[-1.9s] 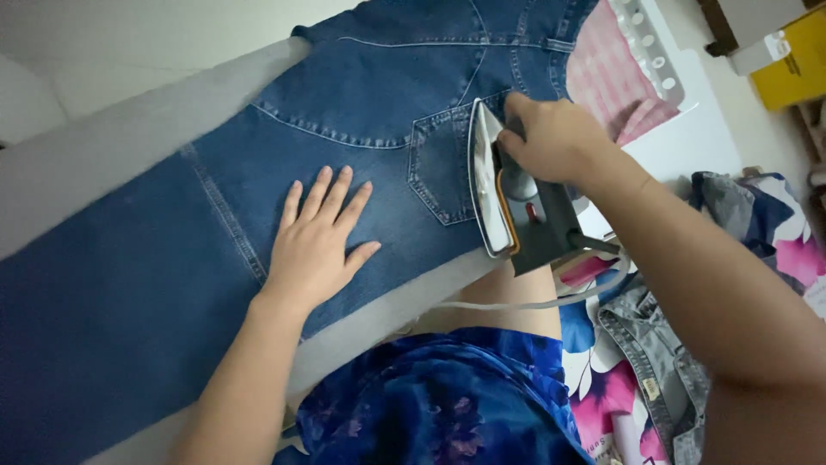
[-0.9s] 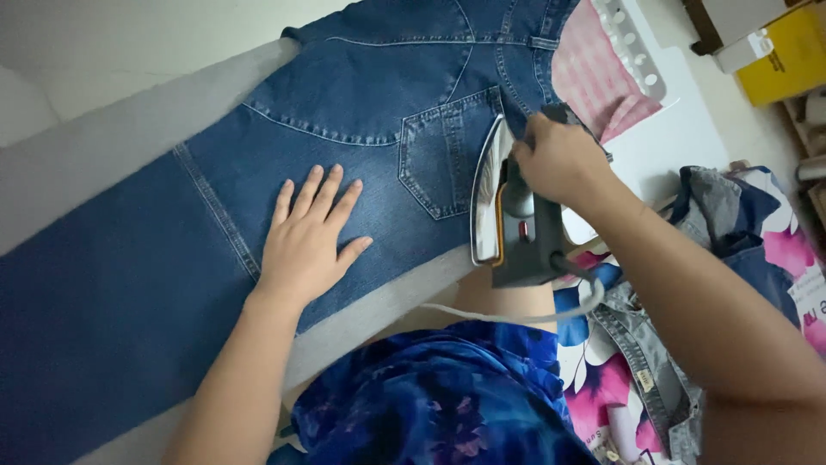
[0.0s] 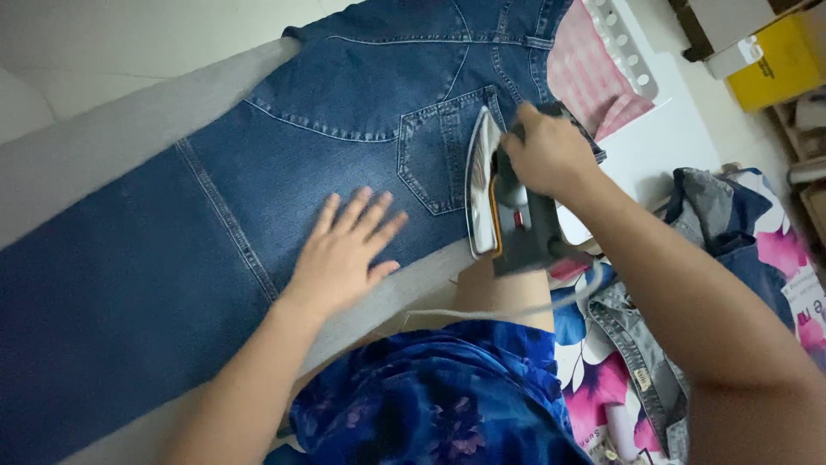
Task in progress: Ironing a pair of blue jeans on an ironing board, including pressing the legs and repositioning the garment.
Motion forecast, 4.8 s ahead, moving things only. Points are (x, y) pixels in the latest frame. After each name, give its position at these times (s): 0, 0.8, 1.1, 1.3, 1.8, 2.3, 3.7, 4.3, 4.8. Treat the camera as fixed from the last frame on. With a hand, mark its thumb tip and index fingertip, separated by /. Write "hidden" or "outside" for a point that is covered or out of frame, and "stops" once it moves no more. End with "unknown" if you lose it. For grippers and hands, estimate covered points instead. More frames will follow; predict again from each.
grey and chrome clothes iron: (514, 198) (495, 171) (481, 183) (476, 185) (450, 201) (414, 233) (400, 268) (398, 261) (401, 272)
left hand: (398, 261)/(399, 211) (391, 251)/(401, 239) (390, 259)/(396, 250) (375, 286)/(379, 278) (310, 318)/(305, 317) (293, 330)/(295, 337) (253, 346)/(256, 313) (251, 338)/(262, 316) (247, 337)/(260, 314)
right hand: (508, 138)/(516, 134) (464, 136)/(480, 93) (449, 168)/(443, 140) (420, 180)/(440, 167) (405, 229)/(416, 227) (364, 265)/(378, 265) (408, 261)/(396, 238) (379, 301)/(370, 254) (384, 277)/(378, 251)

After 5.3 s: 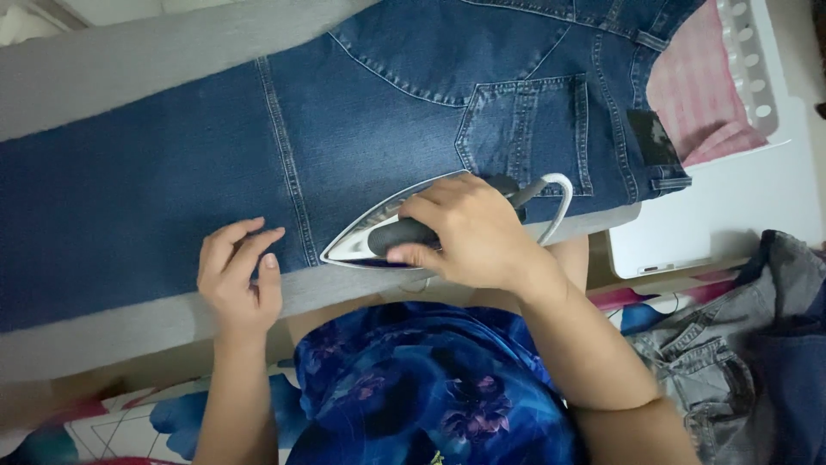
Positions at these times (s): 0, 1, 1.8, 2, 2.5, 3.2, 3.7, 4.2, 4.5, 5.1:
grey and chrome clothes iron: (423, 227) (598, 202) (644, 247) (629, 236) (597, 205) (635, 266) (693, 232) (657, 218) (641, 203) (605, 129)
left hand: (270, 248)/(284, 236) (310, 251)/(294, 200) (493, 201)/(498, 142) (534, 177)/(541, 119) (537, 178)/(537, 122) (551, 169)/(561, 122) (558, 163)/(571, 107) (525, 144)/(543, 115) (443, 161)/(454, 132) (450, 145)/(450, 96)
right hand: (393, 251)/(401, 219) (550, 183)/(581, 194) (633, 197)/(672, 196) (633, 166)/(660, 163) (600, 129)/(623, 135) (634, 227)/(665, 227) (749, 219)/(741, 219) (659, 225)/(707, 220) (642, 210)/(692, 202) (606, 101)/(645, 108)

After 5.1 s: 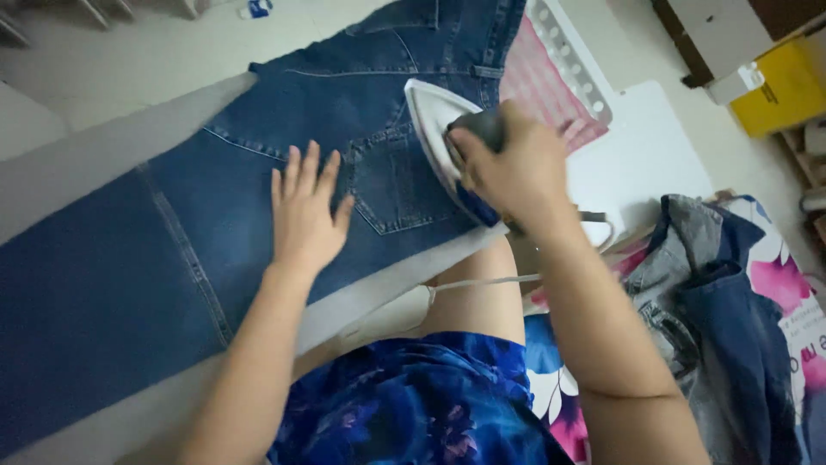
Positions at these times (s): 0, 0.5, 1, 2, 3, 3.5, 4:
grey and chrome clothes iron: (467, 155) (446, 176) (461, 179) (455, 181) (361, 120) (329, 123) (299, 119)
left hand: (348, 197)/(335, 156) (356, 199)/(339, 158) (358, 200)/(341, 160) (346, 186)/(329, 147) (261, 92)/(259, 97) (233, 107)/(230, 116) (233, 105)/(233, 120)
right hand: (458, 133)/(493, 131) (424, 113)/(456, 110) (442, 120)/(476, 114) (426, 132)/(453, 116) (321, 95)/(337, 61) (297, 102)/(301, 65) (264, 91)/(274, 53)

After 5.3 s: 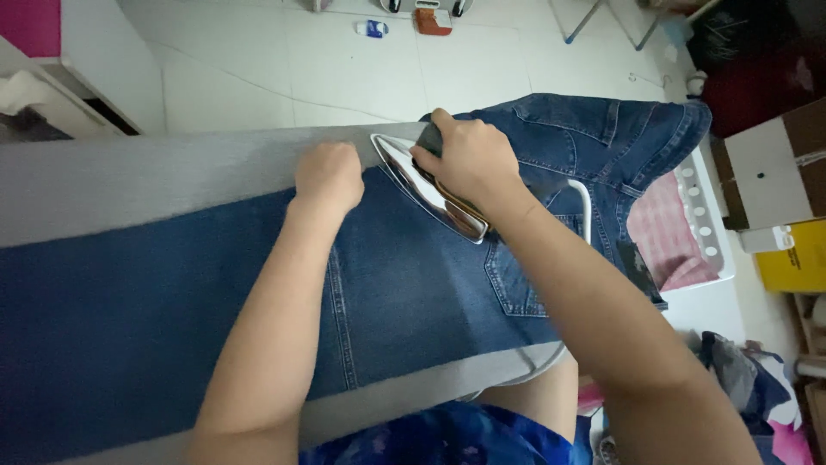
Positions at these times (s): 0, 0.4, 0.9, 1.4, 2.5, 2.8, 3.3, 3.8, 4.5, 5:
grey and chrome clothes iron: (441, 187) (431, 184) (444, 196) (460, 206) (589, 291) (585, 282) (530, 287) (428, 240) (400, 202) (390, 212)
left hand: (345, 177)/(346, 177) (345, 179)/(345, 178) (355, 179)/(349, 174) (360, 170)/(350, 165) (486, 256)/(488, 210) (489, 264)/(494, 218) (365, 230)/(356, 183) (335, 228)/(311, 183) (310, 206)/(305, 187) (326, 217)/(323, 192)
right hand: (419, 150)/(436, 120) (406, 143)/(426, 115) (424, 166)/(444, 146) (439, 176)/(461, 147) (576, 248)/(618, 246) (571, 235)/(611, 237) (512, 262)/(543, 244) (404, 195)/(433, 183) (380, 151)/(404, 144) (366, 165)/(394, 149)

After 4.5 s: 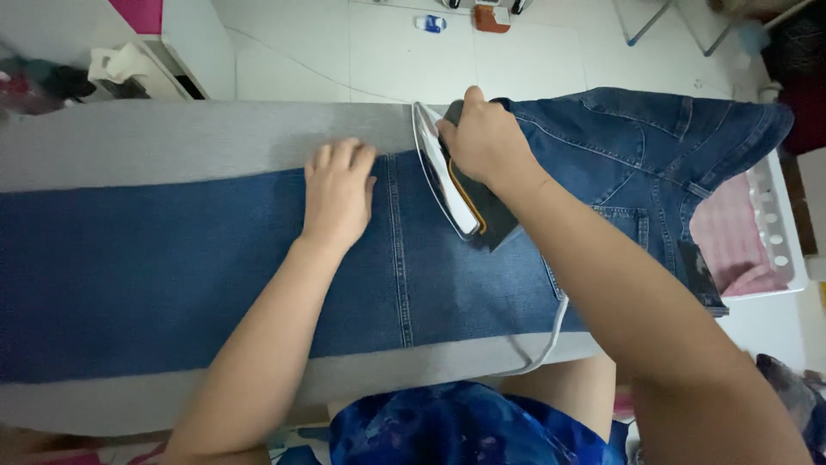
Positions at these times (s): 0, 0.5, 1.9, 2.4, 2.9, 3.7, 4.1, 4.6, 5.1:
grey and chrome clothes iron: (460, 178) (449, 186) (441, 206) (440, 273) (475, 353) (791, 364) (750, 338) (702, 331) (721, 334)
left hand: (376, 174)/(374, 156) (391, 185)/(390, 161) (379, 185)/(376, 162) (379, 181)/(381, 163) (407, 203)/(428, 184) (454, 245)/(446, 197) (454, 252)/(446, 204) (451, 252)/(442, 205) (420, 266)/(420, 239)
right hand: (446, 127)/(468, 122) (432, 139)/(458, 126) (421, 157)/(448, 151) (427, 230)/(457, 221) (470, 334)/(484, 311) outside (751, 353)/(772, 376) (706, 344)/(729, 358) (721, 353)/(746, 366)

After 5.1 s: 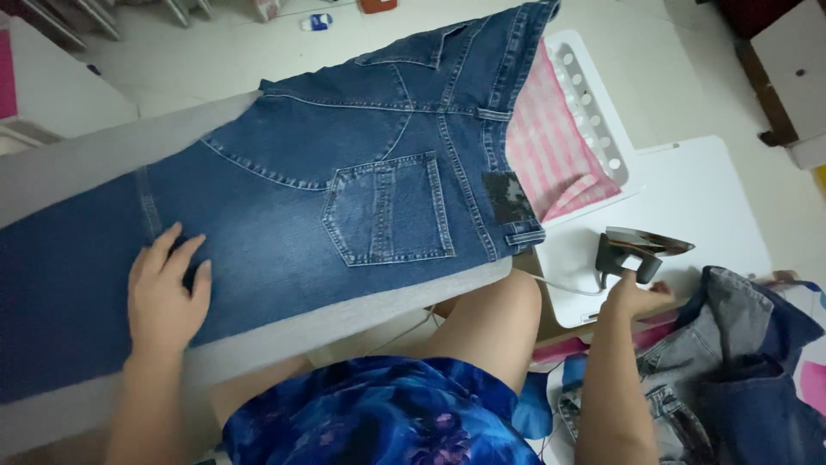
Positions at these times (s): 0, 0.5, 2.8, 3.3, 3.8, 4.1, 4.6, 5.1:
grey and chrome clothes iron: (638, 254) (652, 223) stops
blue jeans with black waist patch: (252, 226) (252, 226) (226, 255) (234, 265) (232, 264) (231, 259) (286, 257) (281, 257)
left hand: (205, 263)/(200, 237) outside unknown
right hand: (632, 275)/(658, 283) (546, 242)/(554, 227) (497, 263)/(503, 240) (512, 264)/(515, 240) (525, 270)/(521, 242) (515, 266)/(511, 238) (536, 264)/(531, 233) (533, 266)/(528, 233)

